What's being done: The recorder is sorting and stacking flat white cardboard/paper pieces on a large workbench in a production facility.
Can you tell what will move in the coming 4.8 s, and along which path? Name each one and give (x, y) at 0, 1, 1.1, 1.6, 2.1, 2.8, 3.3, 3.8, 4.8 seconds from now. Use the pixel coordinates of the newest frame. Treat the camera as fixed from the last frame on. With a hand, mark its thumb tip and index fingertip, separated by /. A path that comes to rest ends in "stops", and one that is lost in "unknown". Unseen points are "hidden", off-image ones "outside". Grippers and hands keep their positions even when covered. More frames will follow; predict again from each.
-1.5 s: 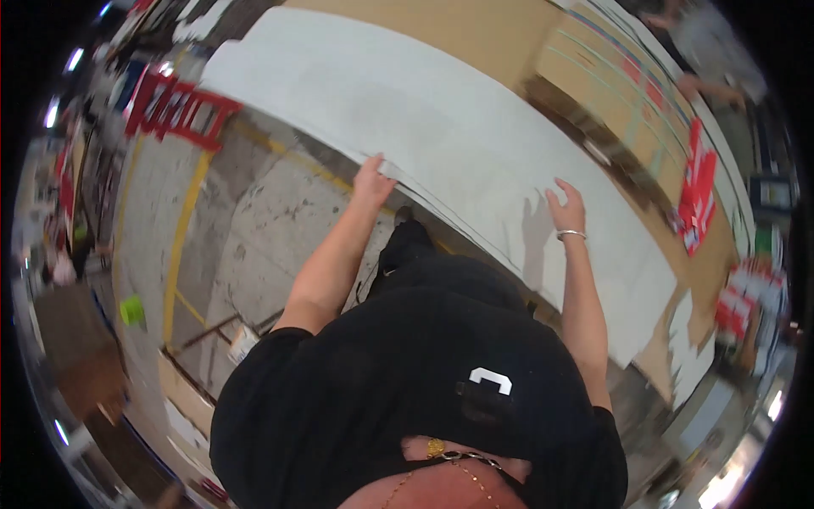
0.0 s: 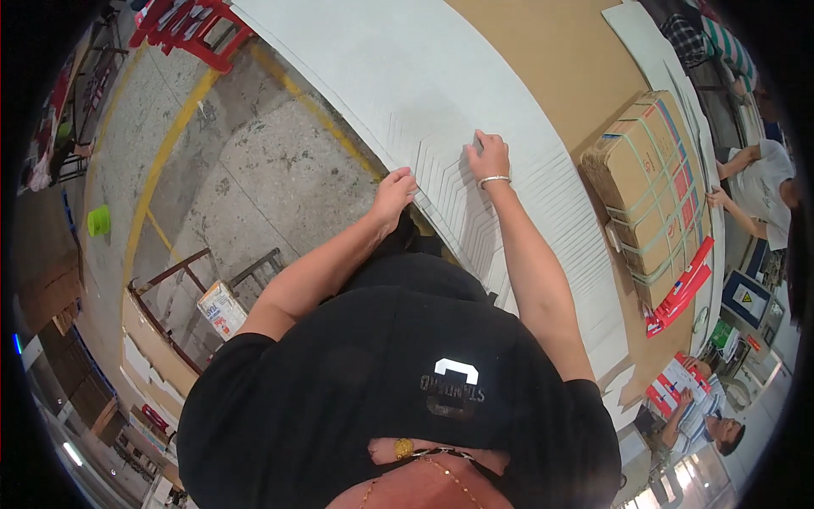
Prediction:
fanned stack of white cardboard sheets: (477, 159) (480, 162) (479, 164) (480, 157) (476, 153) (475, 152) (447, 127) (435, 100) (465, 149)
left hand: (412, 175)/(411, 170) (425, 180)/(430, 149) (425, 180)/(430, 148) (424, 180)/(424, 142) (425, 179)/(425, 141) (408, 165)/(395, 158) (368, 131)/(360, 134) (366, 105)/(346, 123) (395, 167)/(422, 169)
right hand: (468, 146)/(478, 131) (486, 161)/(495, 166) (486, 161)/(495, 165) (481, 155)/(494, 159) (479, 152)/(491, 159) (470, 137)/(479, 126) (437, 104)/(450, 89) (404, 75)/(420, 65) (471, 120)/(477, 116)

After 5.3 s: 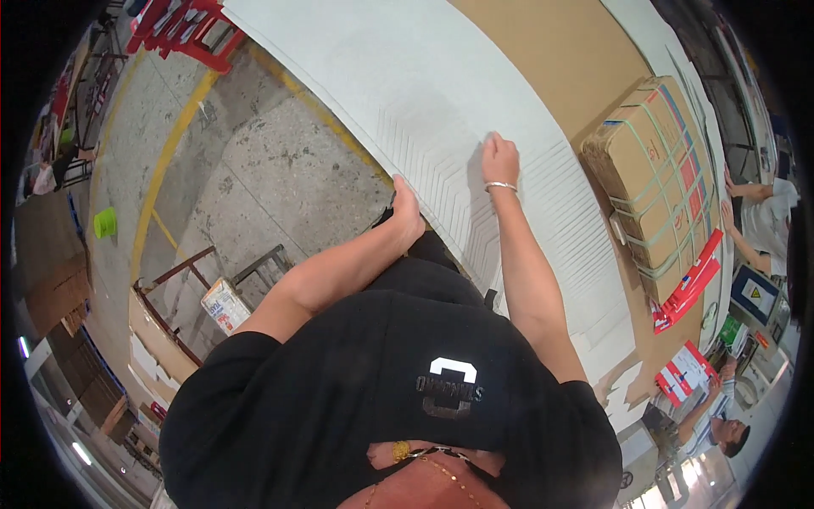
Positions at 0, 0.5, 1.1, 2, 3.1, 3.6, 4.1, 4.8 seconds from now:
fanned stack of white cardboard sheets: (471, 155) (475, 161) (469, 150) (455, 129) (382, 51) (366, 42) (418, 91) (439, 118)
left hand: (399, 175)/(428, 174) (411, 181)/(436, 188) (398, 177)/(423, 179) (380, 152)/(400, 153) (298, 66)/(302, 77) (268, 28)/(263, 47) (338, 117)/(360, 130) (342, 113)/(369, 113)
right hand: (488, 142)/(489, 136) (501, 155)/(504, 148) (546, 126)/(547, 115) (537, 100)/(543, 91) (367, 7)/(376, 1) outside (447, 54)/(450, 53) (414, 67)/(418, 61)

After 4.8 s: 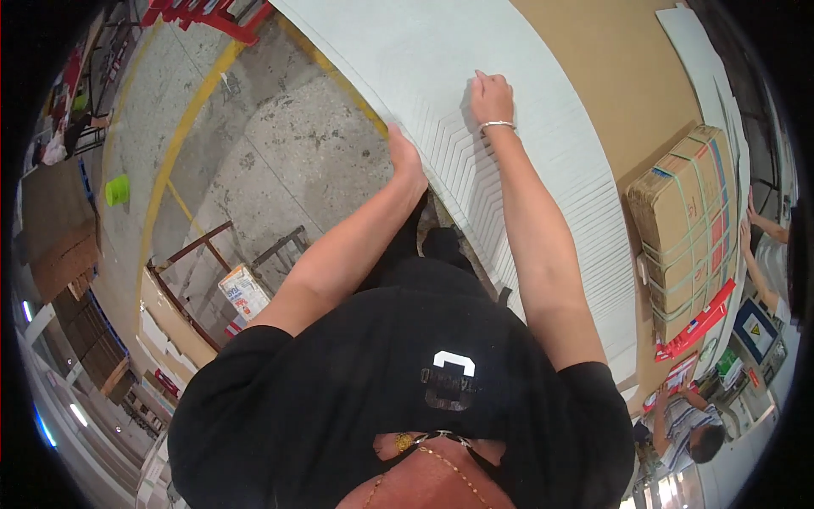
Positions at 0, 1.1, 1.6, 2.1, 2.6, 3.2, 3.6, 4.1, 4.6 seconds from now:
fanned stack of white cardboard sheets: (493, 140) (511, 177) (514, 175) (516, 171) (521, 183) (525, 190) stops
left hand: (393, 122)/(420, 122) (440, 184)/(465, 182) (453, 196)/(478, 198) (453, 197)/(477, 200) (451, 191)/(468, 190) (485, 245)/(497, 216) (480, 242)/(494, 211) (478, 242)/(502, 216) (479, 241)/(496, 207)
right hand: (473, 80)/(476, 72) (537, 160)/(542, 149) (593, 152)/(601, 145) (602, 170)/(607, 158) (529, 169)/(528, 159) (549, 238)/(561, 238) (544, 226)/(552, 227) (545, 233)/(557, 234) (543, 221)/(554, 224)

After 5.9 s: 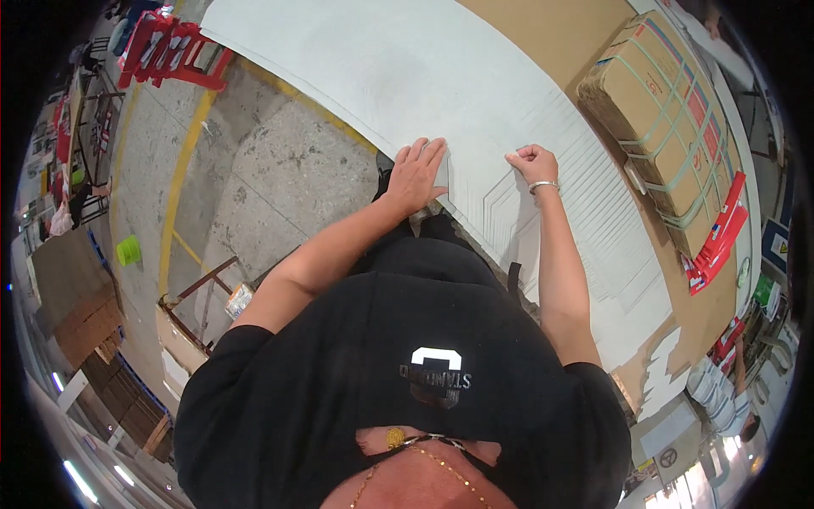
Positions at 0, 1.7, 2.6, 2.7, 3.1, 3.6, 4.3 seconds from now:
fanned stack of white cardboard sheets: (477, 127) (481, 138) (527, 174) (539, 190) (551, 192) (576, 236) (552, 209)
white die-cut cardboard sheet: hidden hidden hidden hidden (543, 255) (539, 247) (523, 234)
left hand: (444, 189)/(445, 146) (445, 184)/(465, 162) (452, 184)/(460, 177) (461, 198)/(473, 197) (469, 215)/(476, 210) (488, 222)/(492, 207) (465, 207)/(467, 198)
right hand: (508, 156)/(520, 157) (520, 180)/(536, 180) (541, 188)/(548, 184) (550, 212)/(559, 207) (582, 304)/(596, 302) (612, 341)/(626, 339) (657, 364)/(649, 354)

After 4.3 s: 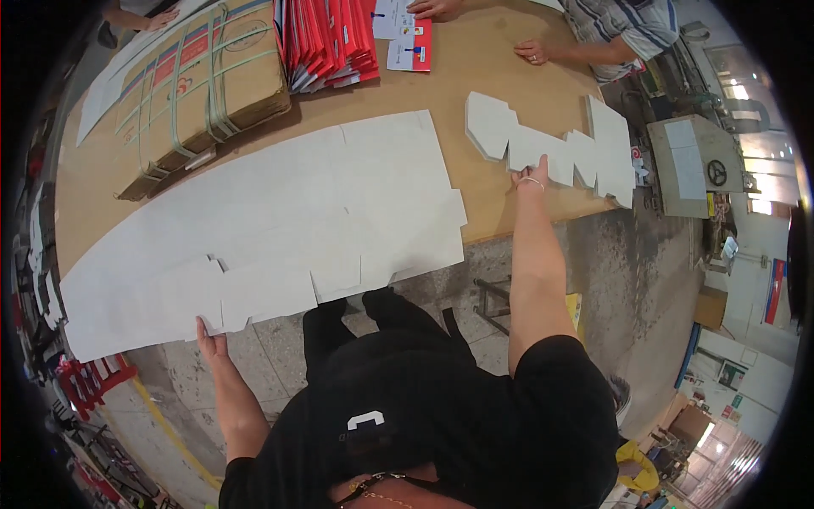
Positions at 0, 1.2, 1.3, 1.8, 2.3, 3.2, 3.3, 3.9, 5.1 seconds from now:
fanned stack of white cardboard sheets: (261, 229) (242, 236) (241, 235) (247, 234) (249, 228) (239, 240) (239, 241) (240, 237) (248, 233)
white die-cut cardboard sheet: (223, 290) (226, 293) (229, 292) (239, 284) (233, 284) (250, 281) (251, 282) (255, 279) (262, 275)
small stack of notched white cardboard cutouts: (549, 150) (558, 126) stops
left hand: (195, 318)/(199, 309) (197, 317)/(191, 306) (198, 320)/(196, 305) (223, 294)/(214, 286) (223, 294)/(208, 282) (215, 303)/(214, 295) (215, 302)/(214, 295) (218, 301)/(213, 295) (219, 293)/(213, 290)
right hand: (546, 153)/(532, 158) (374, 265)/(370, 232) (374, 266)/(369, 233) (383, 261)/(380, 228) (387, 262)/(383, 229) (397, 256)/(393, 223) (397, 256)/(394, 223) (406, 254)/(401, 221) (419, 254)/(414, 220)

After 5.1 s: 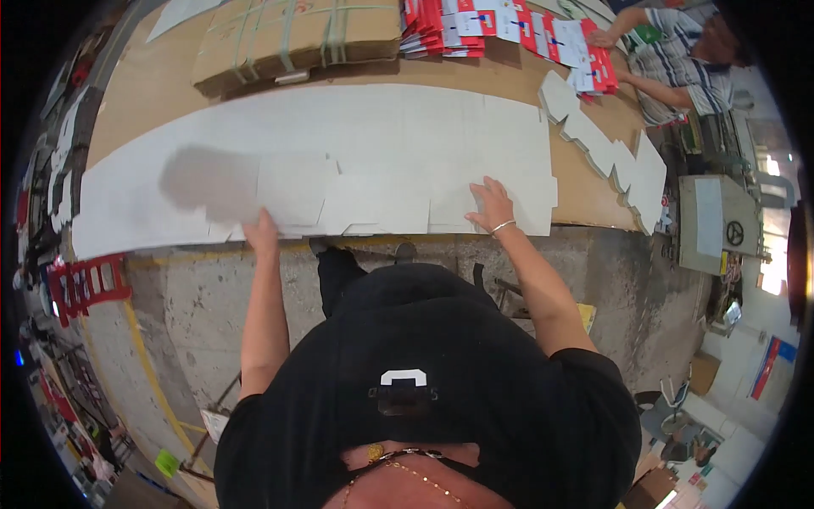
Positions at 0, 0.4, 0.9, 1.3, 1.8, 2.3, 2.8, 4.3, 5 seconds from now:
fanned stack of white cardboard sheets: (324, 153) (283, 172) (251, 175) (244, 173) (243, 175) (248, 173) (259, 170) (331, 177) (294, 169)
left hand: (270, 202)/(262, 200) (266, 207)/(270, 200) (237, 225)/(243, 219) (240, 224)/(250, 222) (228, 229)/(236, 228) (240, 226)/(231, 217) (254, 220)/(237, 198) (258, 204)/(246, 193) (272, 209)/(252, 194)
right hand: (473, 220)/(477, 188) (482, 214)/(484, 184) (264, 168)/(258, 149) (241, 165)/(243, 149) (244, 160)/(244, 148) (273, 158)/(277, 147) (281, 159)/(291, 150) (608, 130)/(595, 130) (299, 164)/(302, 147)

